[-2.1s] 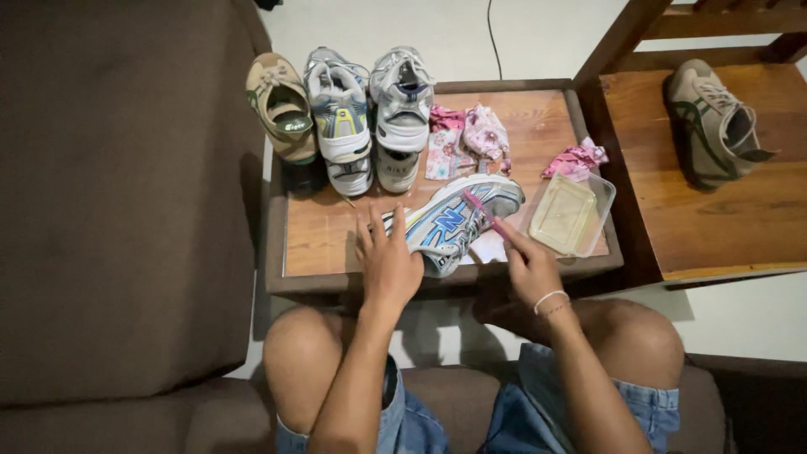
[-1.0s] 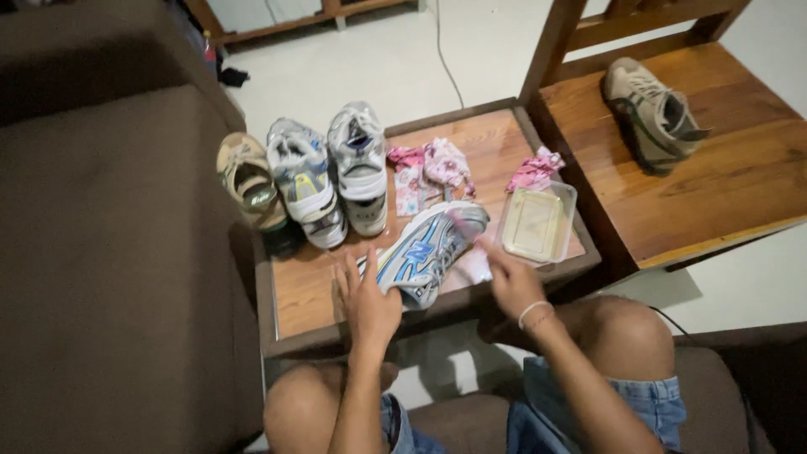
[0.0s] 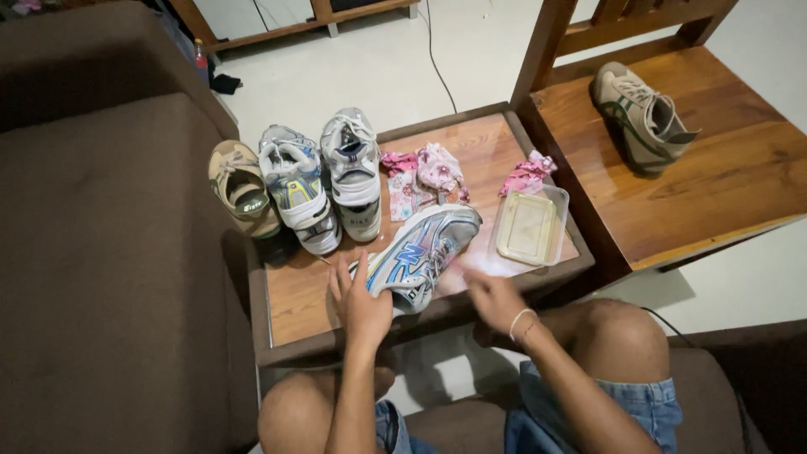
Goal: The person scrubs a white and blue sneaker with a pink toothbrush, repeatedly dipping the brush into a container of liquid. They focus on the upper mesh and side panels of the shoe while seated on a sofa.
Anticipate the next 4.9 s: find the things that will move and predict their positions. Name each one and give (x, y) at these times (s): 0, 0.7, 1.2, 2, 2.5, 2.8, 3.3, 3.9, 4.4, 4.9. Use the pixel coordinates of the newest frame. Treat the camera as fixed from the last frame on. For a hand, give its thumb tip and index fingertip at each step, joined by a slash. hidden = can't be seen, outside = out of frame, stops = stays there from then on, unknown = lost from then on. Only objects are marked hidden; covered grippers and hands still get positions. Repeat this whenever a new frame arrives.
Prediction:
pink toothbrush: (454, 261) (429, 272) (454, 247) (535, 221) (547, 231) (439, 271) (449, 245) (427, 264) (454, 259) (439, 256)
right hand: (468, 282)/(457, 271) (452, 294)/(432, 276) (474, 270)/(461, 252) (544, 251)/(538, 225) (555, 266)/(552, 240) (472, 303)/(456, 287) (476, 276)/(459, 256) (458, 291)/(446, 284) (466, 279)/(455, 271) (466, 283)/(451, 269)

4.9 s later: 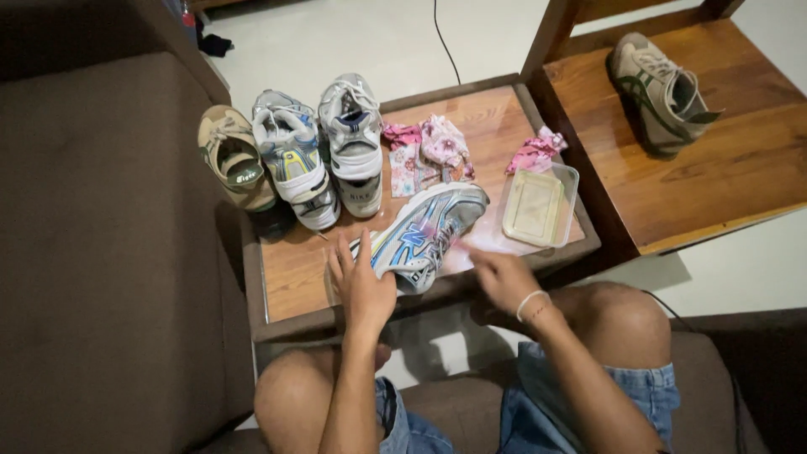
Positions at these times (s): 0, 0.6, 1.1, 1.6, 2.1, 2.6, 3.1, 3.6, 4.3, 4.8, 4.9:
pink toothbrush: (449, 238) (545, 220) (538, 213) (437, 256) (466, 217) (430, 259) (460, 220) (429, 259) (439, 246) (459, 236) (420, 271)
right hand: (476, 267)/(462, 253) (553, 255)/(549, 227) (547, 255)/(541, 221) (462, 289)/(443, 269) (491, 256)/(475, 229) (465, 285)/(443, 265) (486, 253)/(471, 228) (463, 281)/(443, 262) (477, 272)/(457, 253) (480, 264)/(463, 244) (457, 287)/(434, 271)

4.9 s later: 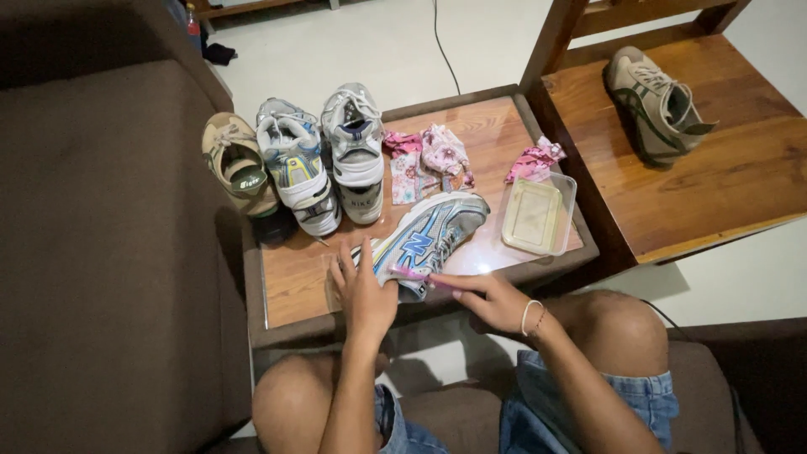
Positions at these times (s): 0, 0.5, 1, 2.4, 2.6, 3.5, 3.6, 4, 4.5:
pink toothbrush: (419, 277) (444, 234) (441, 257) (542, 219) (453, 264) (484, 225) (479, 225) (417, 273) (456, 232)
right hand: (456, 294)/(433, 277) (476, 270)/(456, 247) (474, 280)/(456, 269) (554, 262)/(547, 228) (480, 297)/(467, 279) (503, 258)/(491, 231) (497, 266)/(485, 237) (453, 303)/(429, 279) (483, 263)/(468, 243)

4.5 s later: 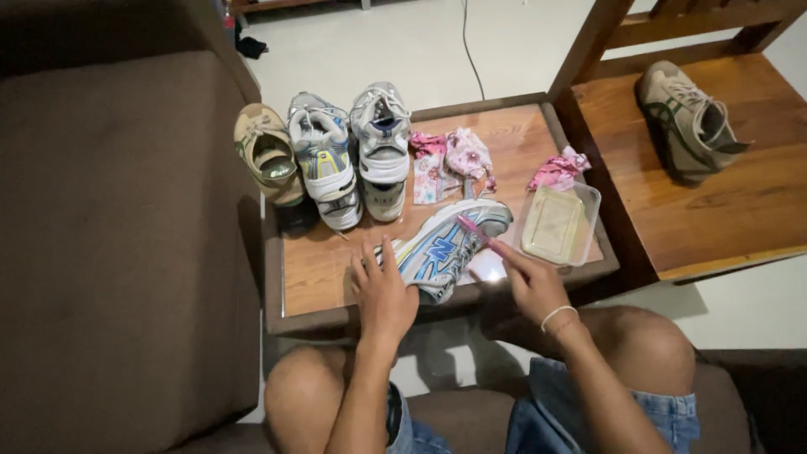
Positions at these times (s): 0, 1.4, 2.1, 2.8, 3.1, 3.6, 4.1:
white and blue sneaker: (446, 248) (447, 248) (449, 239) (431, 236) (426, 239) (408, 238) (411, 239)
pink toothbrush: (479, 233) (561, 234) (570, 231) (518, 225) (468, 251) (446, 252) (457, 245)
left hand: (409, 288)/(384, 240) (411, 241)/(416, 225) (408, 238)/(405, 207) (424, 268)/(405, 253) (403, 241)/(382, 230) (368, 237)/(351, 208) (369, 240)/(373, 223)
right hand: (503, 265)/(491, 245) (570, 265)/(566, 241) (578, 260)/(577, 236) (531, 262)/(526, 232) (491, 284)/(477, 257) (467, 277)/(457, 262) (473, 275)/(463, 259)

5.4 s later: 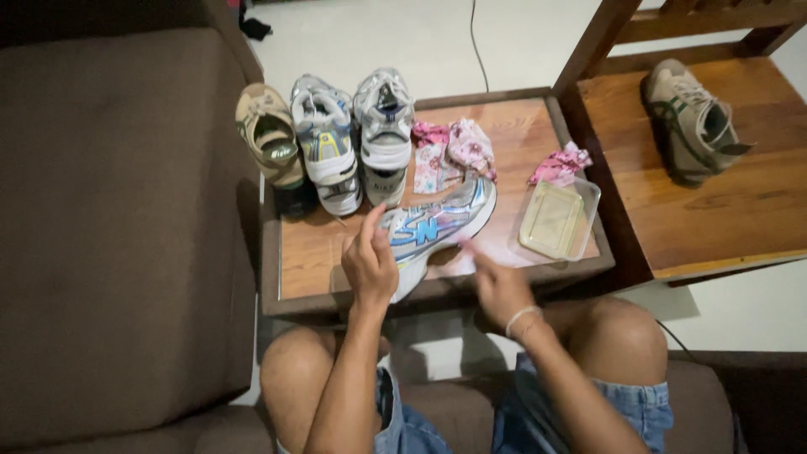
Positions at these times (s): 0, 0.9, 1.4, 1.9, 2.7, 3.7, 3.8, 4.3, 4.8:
pink toothbrush: (456, 236) (487, 214) (441, 270) (456, 231) (410, 269) (471, 242) (493, 214) (445, 253) (482, 223)
left hand: (376, 230)/(383, 205) (374, 229)/(385, 212) (377, 224)/(389, 211) (357, 217)/(381, 204) (362, 217)/(385, 221) stops
right hand: (478, 272)/(468, 255) (499, 258)/(492, 235) (470, 296)/(454, 280) (477, 264)/(470, 247) (441, 290)/(433, 280) (486, 263)/(478, 254) (507, 243)/(500, 232) (469, 278)/(459, 269) (501, 255)/(494, 241)

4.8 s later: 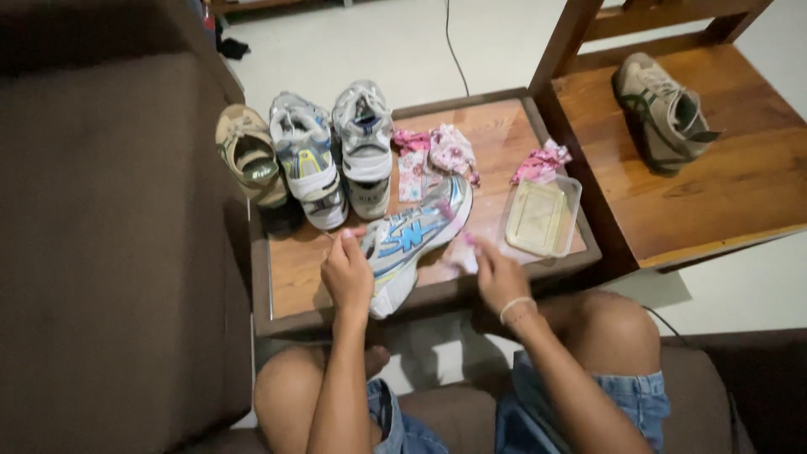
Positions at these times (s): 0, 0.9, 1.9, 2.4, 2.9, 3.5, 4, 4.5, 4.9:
white and blue sneaker: (412, 240) (424, 251) (428, 254) (429, 242) (426, 244) (426, 252) (430, 247) (422, 246) (413, 243)
pink toothbrush: (460, 227) (480, 229) (472, 230) (450, 231) (473, 220) (482, 222) (466, 234) (474, 220) (476, 218)
left hand: (345, 231)/(361, 231) (370, 244)/(379, 245) (381, 272)/(382, 262) (380, 276)/(382, 250) (384, 270)/(384, 245) (390, 264)/(392, 246) (414, 277)/(400, 283) (408, 270)/(382, 272) (398, 255)/(369, 260)
right hand: (480, 257)/(474, 244) (497, 258)/(492, 253) (497, 266)/(481, 238) (484, 270)/(466, 242) (503, 256)/(488, 233) (508, 257)/(495, 230) (493, 268)/(477, 239) (497, 259)/(484, 230) (487, 258)/(478, 233)

